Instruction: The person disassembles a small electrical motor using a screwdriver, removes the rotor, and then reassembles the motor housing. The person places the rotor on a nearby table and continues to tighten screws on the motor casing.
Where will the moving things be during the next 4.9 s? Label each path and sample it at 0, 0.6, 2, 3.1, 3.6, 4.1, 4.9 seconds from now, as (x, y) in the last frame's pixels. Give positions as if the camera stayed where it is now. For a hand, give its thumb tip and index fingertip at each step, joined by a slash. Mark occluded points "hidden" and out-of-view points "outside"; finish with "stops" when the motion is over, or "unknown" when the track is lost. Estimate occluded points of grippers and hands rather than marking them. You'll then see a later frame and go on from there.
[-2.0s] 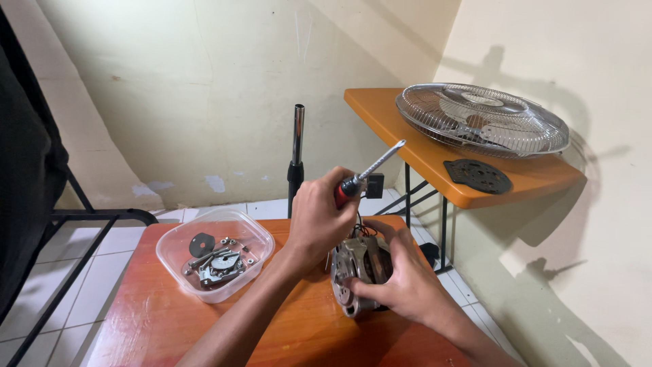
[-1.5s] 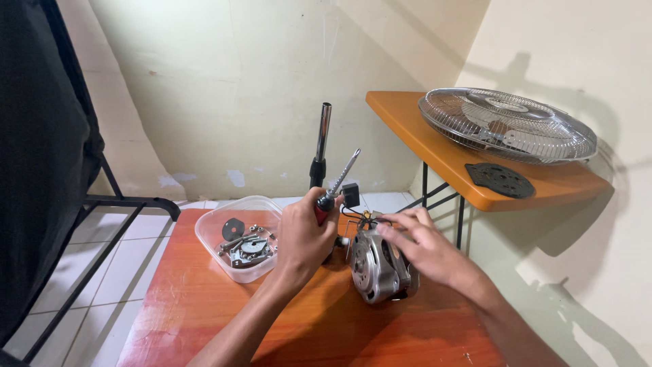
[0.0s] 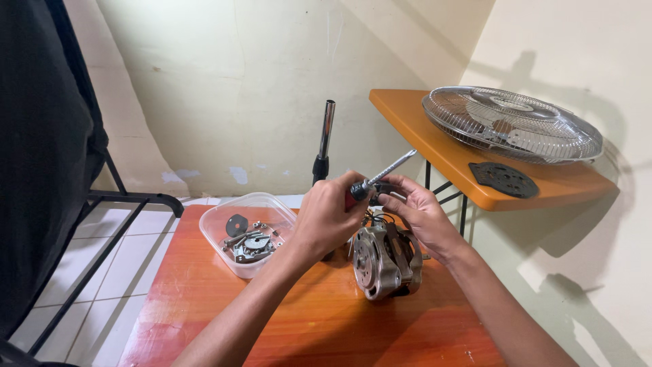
red and black handled screwdriver: (371, 183) (340, 210) (327, 197) (359, 178) (358, 193) (378, 213) (362, 217)
round silver motor end cover: (369, 262) (369, 262) (369, 262) (368, 255) (408, 243) (413, 246) (374, 259)
motor stator with copper windings: (398, 259) (398, 259) (398, 259) (391, 238) (404, 232) (412, 233) (394, 242)
silver motor cover with rotor and shaft: (415, 259) (415, 259) (415, 259) (404, 231) hidden hidden (409, 236)
left hand: (367, 198)/(364, 188) (325, 220)/(316, 221) (315, 209)/(315, 201) (368, 196)/(355, 183) (368, 208)/(363, 201) (379, 230)/(375, 222) (364, 236)/(360, 216)
right hand: (381, 199)/(374, 183) (381, 204)/(375, 190) (399, 199)/(395, 187) (382, 248)/(390, 210) (432, 229)/(409, 207) (439, 234)/(415, 211) (382, 265)/(388, 208)

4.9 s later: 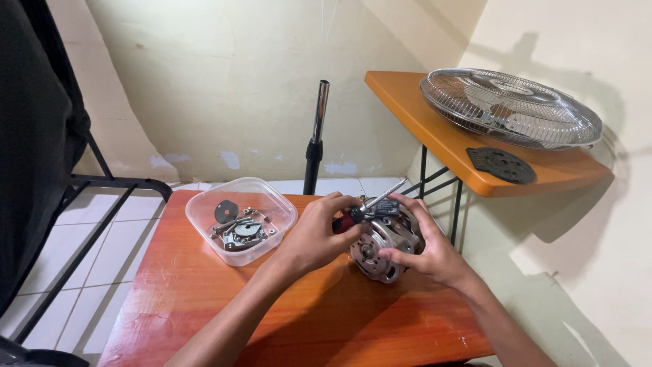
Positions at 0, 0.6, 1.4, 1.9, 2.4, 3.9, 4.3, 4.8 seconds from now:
red and black handled screwdriver: (363, 209) (366, 204) (360, 224) (374, 240) (359, 219) (356, 214) (352, 215) (341, 213)
round silver motor end cover: (375, 252) (377, 248) (409, 228) (382, 243) (369, 241) (367, 235) (363, 232) (349, 234)
motor stator with copper windings: (395, 234) (397, 231) (411, 216) (402, 230) (391, 236) (392, 239) (393, 237) (388, 240)
left hand: (365, 228)/(360, 208) (375, 220)/(369, 210) (367, 234)/(359, 222) (388, 261)/(376, 202) (388, 269)/(360, 197) (377, 268)/(364, 202) (375, 260)/(361, 196) (362, 236)/(352, 205)
right hand: (383, 258)/(389, 199) (394, 244)/(395, 195) (433, 216)/(434, 185) (403, 232)/(414, 193) (408, 251)/(398, 200) (399, 268)/(392, 205) (403, 266)/(397, 202) (412, 266)/(396, 203)

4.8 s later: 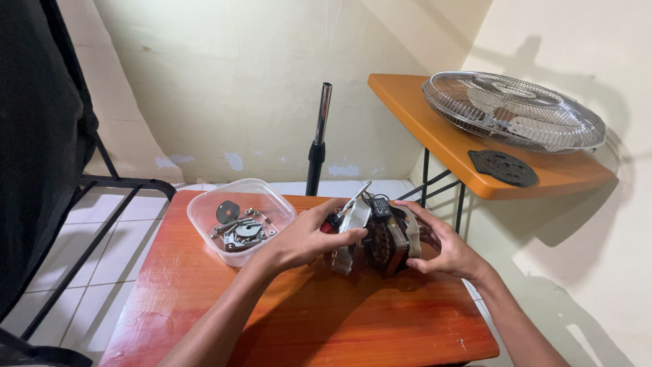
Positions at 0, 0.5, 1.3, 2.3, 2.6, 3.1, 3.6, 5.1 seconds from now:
red and black handled screwdriver: (341, 213) (334, 219) (325, 241) (340, 198) (372, 206) (376, 207) stops
round silver motor end cover: (349, 234) (350, 234) (351, 234) (348, 256) (338, 266) stops
left hand: (362, 236)/(352, 205) (366, 213)/(348, 222) (367, 204)/(354, 223) (358, 233)/(336, 197) (381, 253)/(374, 206) (389, 268)/(374, 198) (390, 264)/(378, 198) (397, 273)/(379, 206)

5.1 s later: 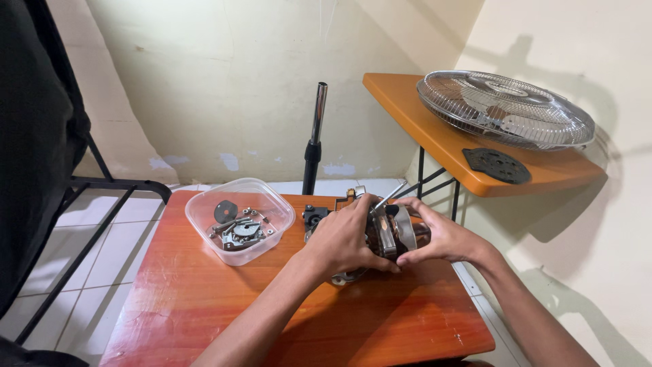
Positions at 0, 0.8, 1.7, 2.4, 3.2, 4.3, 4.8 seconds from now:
red and black handled screwdriver: (376, 209) (369, 204) (363, 212) (327, 208) (328, 225) (326, 212) (328, 217)
silver motor cover with rotor and shaft: (405, 229) (424, 229) (417, 232) (417, 232) (417, 232) (417, 232) (422, 227)
left hand: (393, 273)/(374, 206) (382, 267)/(366, 196) (381, 274)/(369, 203) (321, 224)/(323, 203) (304, 240)/(308, 217) (317, 227)/(318, 208) (314, 232)/(314, 211)
right hand: (405, 265)/(392, 207) (425, 263)/(402, 200) (399, 255)/(396, 206) (376, 251)/(391, 215) (391, 247)/(403, 216) (420, 215)/(422, 186) (415, 237)/(426, 202)

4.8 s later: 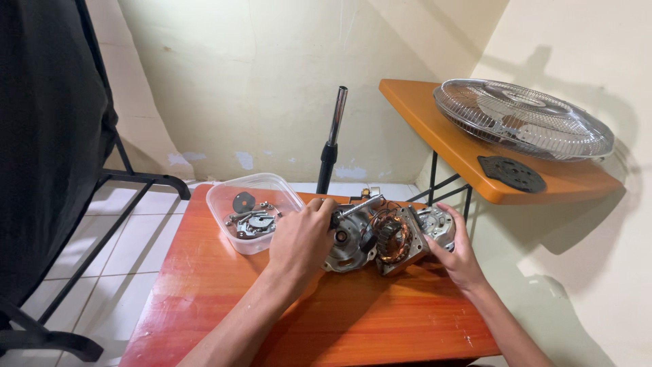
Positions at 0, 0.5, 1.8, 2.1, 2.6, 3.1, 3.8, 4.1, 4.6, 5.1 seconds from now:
red and black handled screwdriver: (341, 216) (400, 235) (392, 241) (384, 234) (427, 179) (474, 153) (474, 152) (476, 153) (468, 153) (492, 170)
silver motor cover with rotor and shaft: (436, 227) (439, 230) (433, 215) (433, 218) (462, 191) (521, 150) (530, 143) (530, 145) (536, 149) (535, 149)
wire fan grille with blades: (523, 118) (523, 118) (523, 118) (523, 118) (523, 118) (523, 118) (506, 93) (511, 92) (520, 91) (545, 71)
left hand: (326, 231)/(328, 210) (418, 256)/(383, 232) (399, 268)/(379, 255) (407, 258)/(375, 241) (424, 192)/(420, 179) (470, 163)/(477, 144) (460, 162)/(474, 139) (458, 161)/(474, 138) (451, 161)/(467, 136) (500, 191)/(484, 178)
right hand: (426, 240)/(438, 205) (426, 247)/(439, 204) (417, 231)/(431, 199) (416, 238)/(429, 202) (440, 217)/(460, 186) (490, 187)/(520, 151) (505, 171)/(534, 149) (505, 170)/(536, 150) (508, 172)/(541, 151) (519, 166)/(549, 158)

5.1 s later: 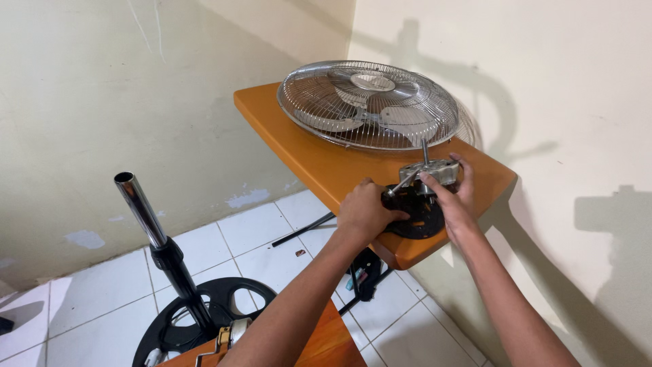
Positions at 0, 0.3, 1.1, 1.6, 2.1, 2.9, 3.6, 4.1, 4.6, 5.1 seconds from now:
red and black handled screwdriver: (392, 192) (367, 177) (366, 186) (359, 184) (295, 258) outside outside outside outside (141, 322)
round silver motor end cover: outside outside outside outside outside outside outside (215, 365) (205, 346) (280, 282)
silver motor cover with rotor and shaft: (429, 174) (445, 175) (431, 177) (455, 243) stops
black perforated round plate: (413, 212) (391, 191) (391, 192) (396, 217) stops
left hand: (406, 219)/(386, 202) (377, 195)/(362, 185) (372, 196)/(362, 184) (357, 204)/(352, 191) (288, 276)/(285, 246) outside outside outside outside (150, 347)/(133, 350)
right hand: (422, 178)/(453, 155) (430, 181)/(466, 161) (414, 183)/(454, 158) (396, 196)/(416, 166) (313, 340)/(317, 288) outside/(316, 327) outside/(309, 329) outside/(300, 326) outside (276, 324)/(277, 302)

